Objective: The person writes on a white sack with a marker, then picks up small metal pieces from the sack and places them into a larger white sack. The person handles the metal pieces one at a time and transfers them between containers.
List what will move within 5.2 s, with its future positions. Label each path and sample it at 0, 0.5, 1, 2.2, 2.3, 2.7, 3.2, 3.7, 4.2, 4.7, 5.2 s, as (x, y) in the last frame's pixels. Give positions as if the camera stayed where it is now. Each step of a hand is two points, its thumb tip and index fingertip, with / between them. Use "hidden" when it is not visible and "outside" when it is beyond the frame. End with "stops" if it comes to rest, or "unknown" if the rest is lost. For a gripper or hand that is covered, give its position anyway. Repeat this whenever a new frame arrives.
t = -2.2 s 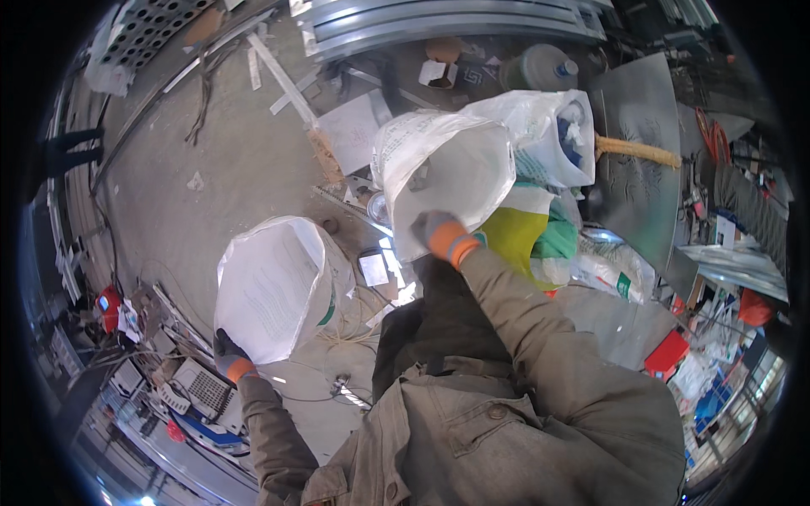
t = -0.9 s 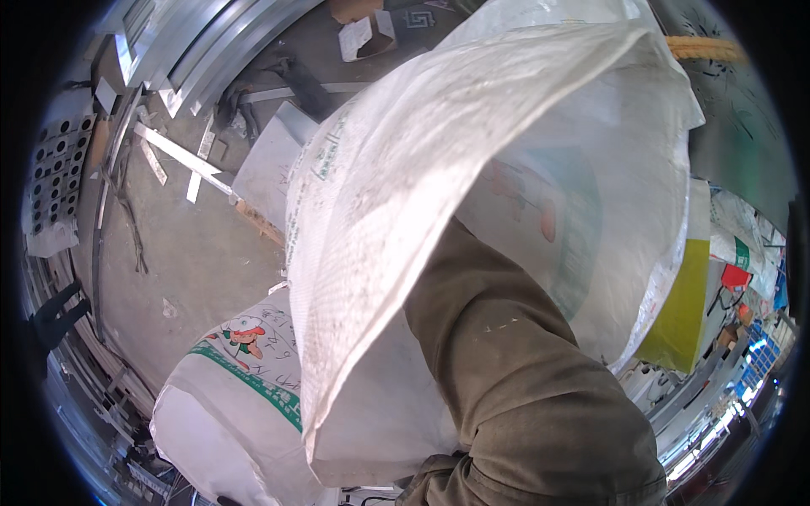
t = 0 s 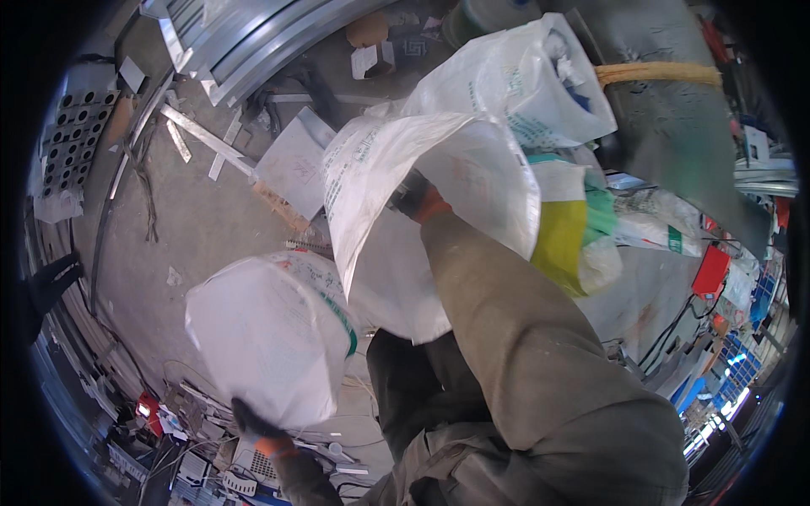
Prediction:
white woven sack with cartoon print: (270, 336) (307, 315) (307, 325) (313, 335) (312, 333) (310, 332) (312, 335) (312, 330) (290, 319) (283, 337) (297, 356)
bunch of small metal brackets: (405, 194) (432, 248) (288, 336) (291, 369) (293, 372) (297, 373) (315, 360) (306, 359) hidden hidden hidden
left hand: (238, 408)/(233, 395) (269, 377)/(269, 367) (277, 375)/(276, 363) (282, 379)/(282, 368) (283, 379)/(283, 368) (281, 379)/(283, 369) (283, 381)/(282, 371) (281, 382)/(280, 371) (247, 380)/(253, 371) (235, 412)/(234, 402) (247, 421)/(246, 420)
right hand: (391, 175)/(390, 164) (454, 206)/(403, 198) (286, 295)/(262, 299) (292, 355)/(269, 369) (293, 358)/(269, 373) (294, 366)/(282, 365) (307, 344)/(309, 368) (299, 353)/(312, 376) (343, 357)/(360, 337) (382, 185)/(385, 174) (378, 183)/(383, 173)

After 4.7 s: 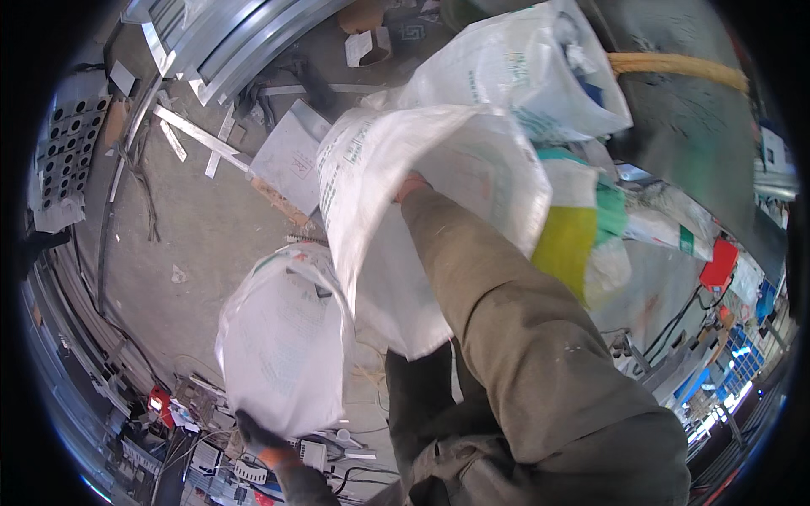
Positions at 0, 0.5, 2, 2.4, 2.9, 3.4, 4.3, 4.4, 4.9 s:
white woven sack with cartoon print: (285, 339) (299, 355) (305, 319) (296, 333) (299, 330) stops
bunch of small metal brackets: hidden hidden (315, 342) (313, 357) (314, 358) (327, 337) (328, 331) (329, 329) (331, 322)
left hand: (240, 416)/(240, 405) (252, 424)/(252, 420) (311, 374)/(299, 358) (325, 376)/(304, 364) (323, 375)/(308, 366) (316, 371)/(300, 364) (317, 372)/(307, 363) (316, 372)/(306, 363) (311, 377)/(302, 367)
right hand: (380, 179)/(384, 167) (378, 174)/(384, 163) (316, 344)/(309, 318) (316, 358)/(303, 337) (314, 360)/(301, 340) (321, 328)/(309, 312) (327, 316)/(320, 322) (329, 314)/(320, 319) (326, 305)/(326, 308)

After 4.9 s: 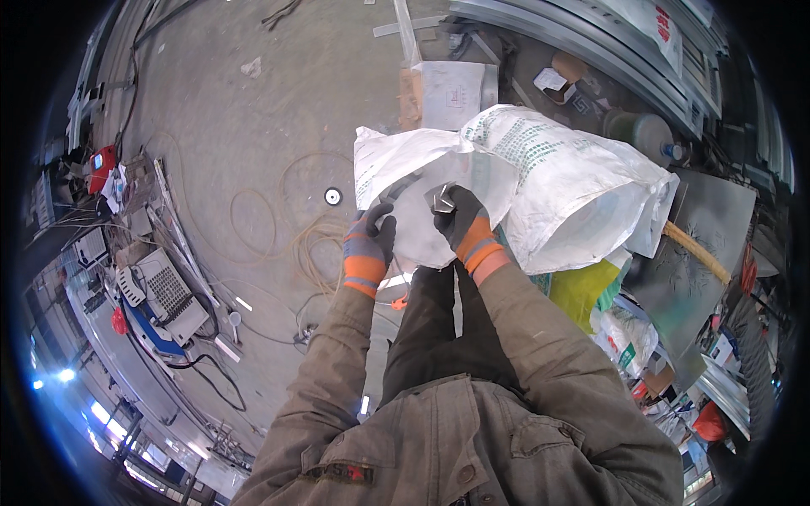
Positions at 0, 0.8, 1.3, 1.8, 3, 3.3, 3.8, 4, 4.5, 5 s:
white woven sack with cartoon print: (433, 186) (402, 189) (393, 184) (382, 183) (398, 177) (445, 183) (442, 179) (434, 179) stops
bunch of small metal brackets: hidden hidden hidden hidden (490, 162) (570, 214) (502, 199) (460, 200) (446, 207) (448, 211)
left hand: (391, 221)/(390, 208) (339, 209)/(320, 167) (333, 208)/(320, 165) (323, 206)/(315, 163) (345, 199)/(337, 159) (389, 205)/(390, 175) (417, 212)/(415, 202) (425, 214)/(420, 204) (432, 221)/(420, 218) (431, 224)/(425, 223)
right hand: (453, 187)/(447, 188) (565, 211)/(556, 212) (510, 181)/(506, 181) (479, 146)/(482, 144) (490, 150)/(500, 152) (571, 213)/(571, 203) (524, 207)/(504, 196) (484, 199)/(465, 192) (463, 213)/(445, 201) (445, 232)/(443, 194)

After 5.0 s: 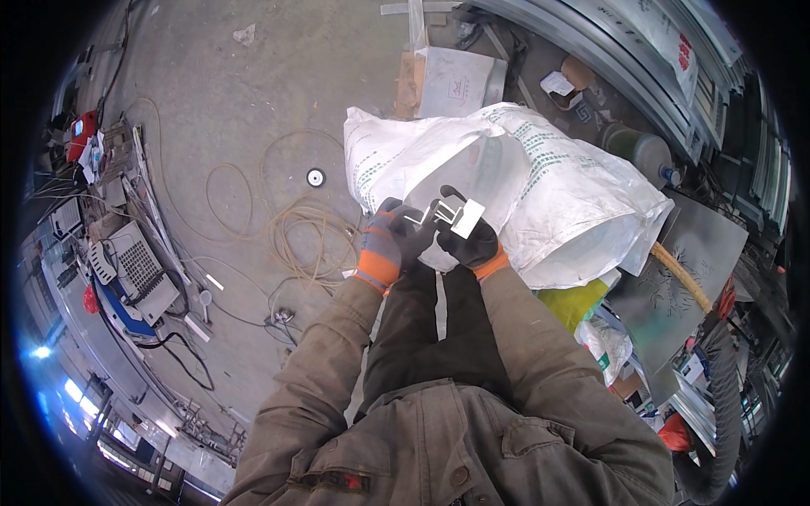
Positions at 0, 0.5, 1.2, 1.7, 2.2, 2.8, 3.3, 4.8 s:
bunch of small metal brackets: (448, 215) (450, 209) (449, 207) (447, 207) (447, 197) hidden hidden hidden
left hand: (430, 227)/(423, 225) (428, 223)/(422, 221) (430, 222)/(422, 217) (427, 220)/(419, 219) (425, 216)/(408, 207) (358, 183)/(365, 162) (362, 193)/(366, 165) (375, 217)/(379, 190)
right hand: (443, 237)/(444, 195) (455, 233)/(449, 186) (463, 215)/(457, 191) (459, 216)/(454, 193) (446, 225)/(451, 194) (469, 261)/(460, 251) (513, 178)/(508, 178) (501, 178)/(514, 179)

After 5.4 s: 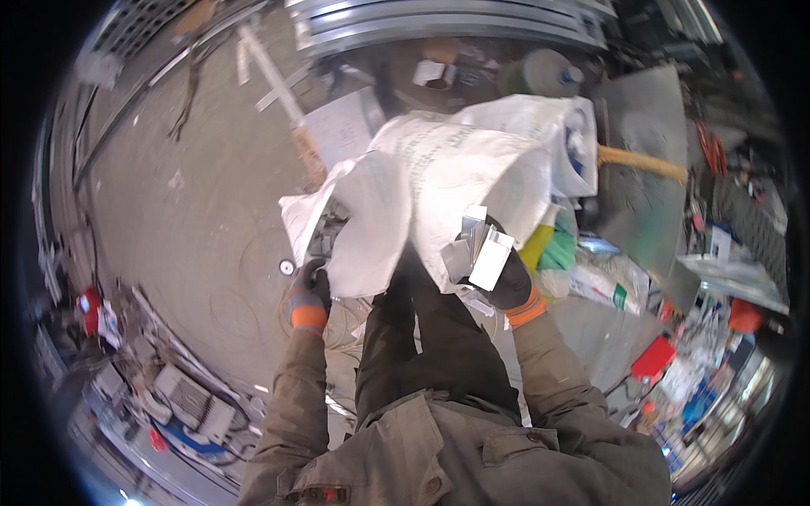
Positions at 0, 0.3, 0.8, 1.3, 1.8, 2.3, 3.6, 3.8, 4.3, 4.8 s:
white woven sack with cartoon print: (352, 223) (340, 231) (328, 226) (331, 224) (326, 224) (327, 220) (319, 220) (319, 219) (323, 218) (329, 217)
bunch of small metal brackets: (477, 249) (390, 237) (362, 245) (380, 238) (359, 254) (354, 259) (347, 250) (349, 248) (349, 274) (357, 266)
left hand: (321, 272)/(321, 261) (326, 266)/(324, 262) (337, 264)/(336, 263) (329, 262)/(327, 255) (334, 267)/(335, 258) (337, 265)/(339, 265) (320, 260)/(321, 260) (316, 258)/(316, 258) (326, 251)/(326, 251) (326, 255)/(315, 251)
right hand: (468, 278)/(477, 217) (383, 271)/(382, 229) (361, 265)/(352, 237) (392, 225)/(365, 225) (367, 262)/(350, 229) (365, 266)/(343, 238) (357, 257)/(339, 229) (354, 259)/(339, 227) (356, 283)/(329, 250) (360, 281)/(335, 248)

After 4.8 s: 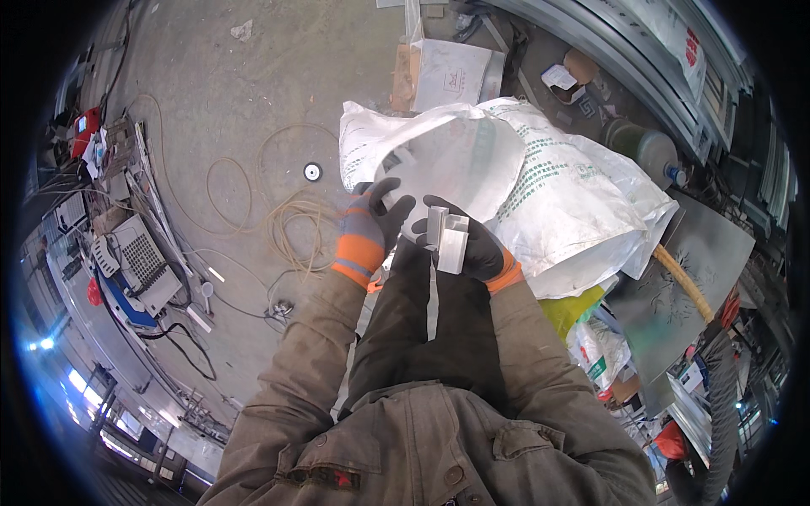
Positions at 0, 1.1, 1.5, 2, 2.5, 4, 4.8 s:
bunch of small metal brackets: (447, 237) (438, 238) (439, 235) (450, 242) (445, 216) (425, 204) (439, 192)
left hand: (409, 201)/(393, 187) (416, 222)/(416, 217) (411, 216)/(410, 214) (397, 198)/(397, 198) (416, 212)/(406, 199) (416, 224)/(403, 205) (413, 219)/(396, 201)
right hand: (446, 256)/(428, 202) (445, 252)/(425, 222) (445, 260)/(432, 201) (456, 237)/(435, 208) (451, 217)/(445, 193) (431, 210)/(424, 198) (431, 212)/(442, 183)

